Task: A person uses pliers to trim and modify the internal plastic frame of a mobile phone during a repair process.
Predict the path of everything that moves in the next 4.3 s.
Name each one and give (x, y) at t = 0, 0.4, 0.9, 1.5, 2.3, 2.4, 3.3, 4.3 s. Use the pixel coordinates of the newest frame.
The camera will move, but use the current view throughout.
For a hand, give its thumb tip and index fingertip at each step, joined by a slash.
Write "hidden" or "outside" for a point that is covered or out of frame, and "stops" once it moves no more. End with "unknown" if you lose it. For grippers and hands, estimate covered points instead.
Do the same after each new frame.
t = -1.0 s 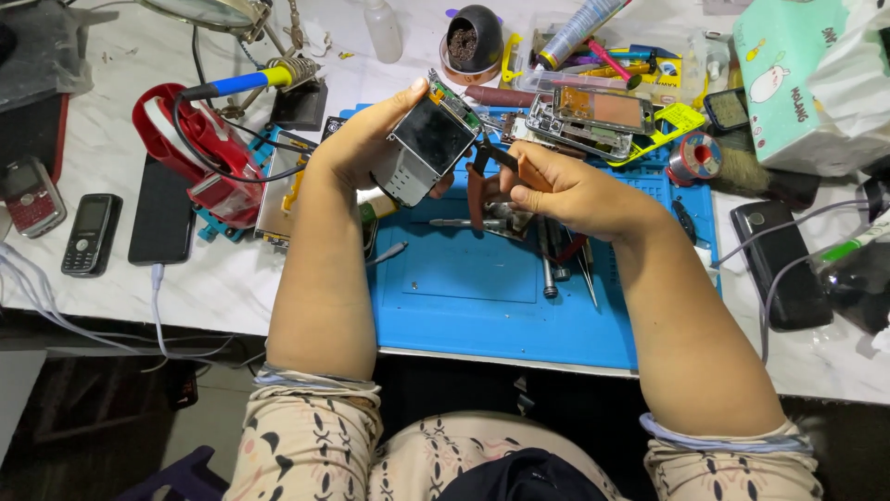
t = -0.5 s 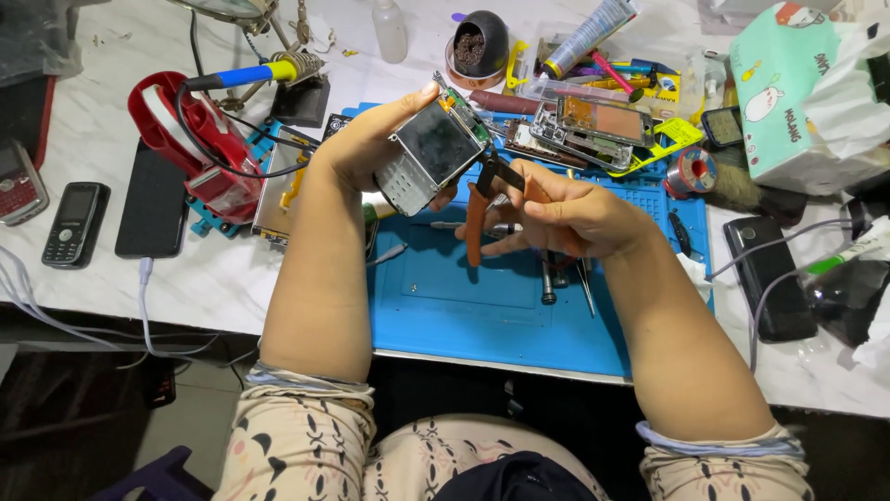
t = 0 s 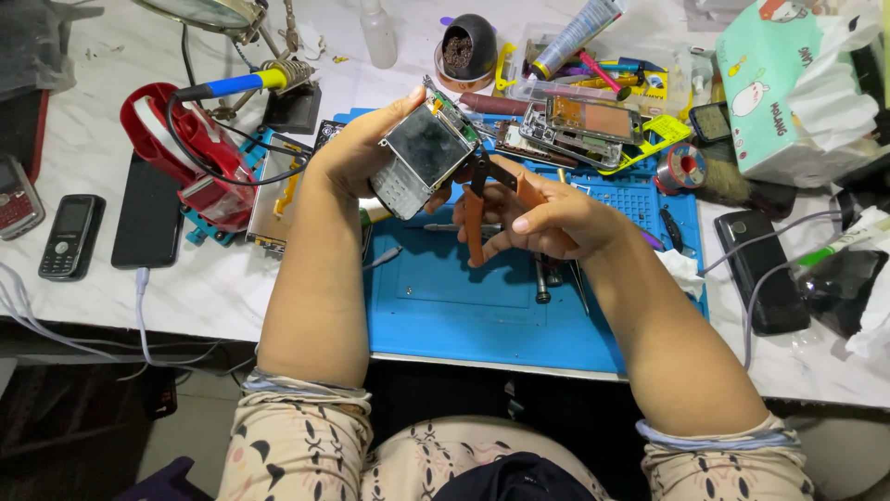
phone circuit board with screen and white keypad panel: (423, 153) (420, 153) (423, 151) (434, 134) (436, 135) (439, 127) (443, 111) (433, 108)
orange-handled cutting pliers: (496, 196) (485, 196) (491, 193) (552, 148) (534, 151) (545, 138) (595, 114) (543, 153)
left hand: (422, 92)/(451, 123) (421, 89)/(460, 119) (420, 91)/(461, 154) (427, 68)/(479, 117) (423, 80)/(476, 109) (424, 86)/(472, 99) (427, 85)/(448, 85) (435, 73)/(425, 55)
right hand: (514, 229)/(459, 174) (496, 241)/(445, 206) (465, 216)/(476, 205) (604, 93)/(541, 100) (524, 157)/(515, 138) (534, 143)/(535, 136) (621, 86)/(580, 93) (529, 169)/(516, 141)

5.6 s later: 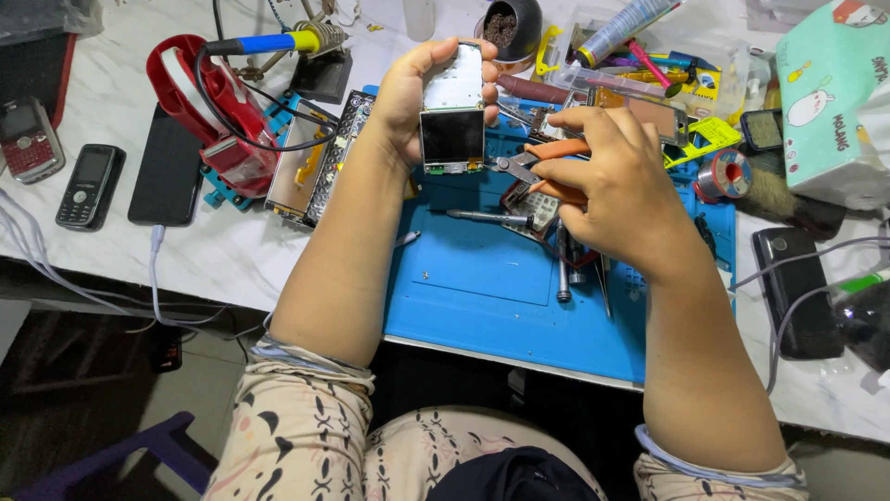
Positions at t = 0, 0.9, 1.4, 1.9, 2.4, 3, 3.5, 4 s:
phone circuit board with screen and white keypad panel: (453, 110) (462, 131) (466, 142) (464, 136) (462, 126) (466, 121) (469, 121) (478, 129)
orange-handled cutting pliers: (551, 167) (541, 179) (532, 190) (532, 194) (551, 165) (560, 154) (562, 148) (553, 159)
left hand: (460, 44)/(493, 52) (480, 72)/(505, 86) (491, 82)/(512, 99) (487, 76)/(511, 94) (482, 59)/(511, 77) (478, 53)/(514, 66) (477, 52)/(507, 65) (485, 63)/(514, 75)
right hand: (549, 187)/(537, 174) (534, 201)/(537, 196) (532, 185)/(537, 171) (529, 198)/(540, 195) (546, 175)/(534, 156) (586, 158)/(549, 111) (598, 148)/(547, 107) (569, 147)/(533, 121)

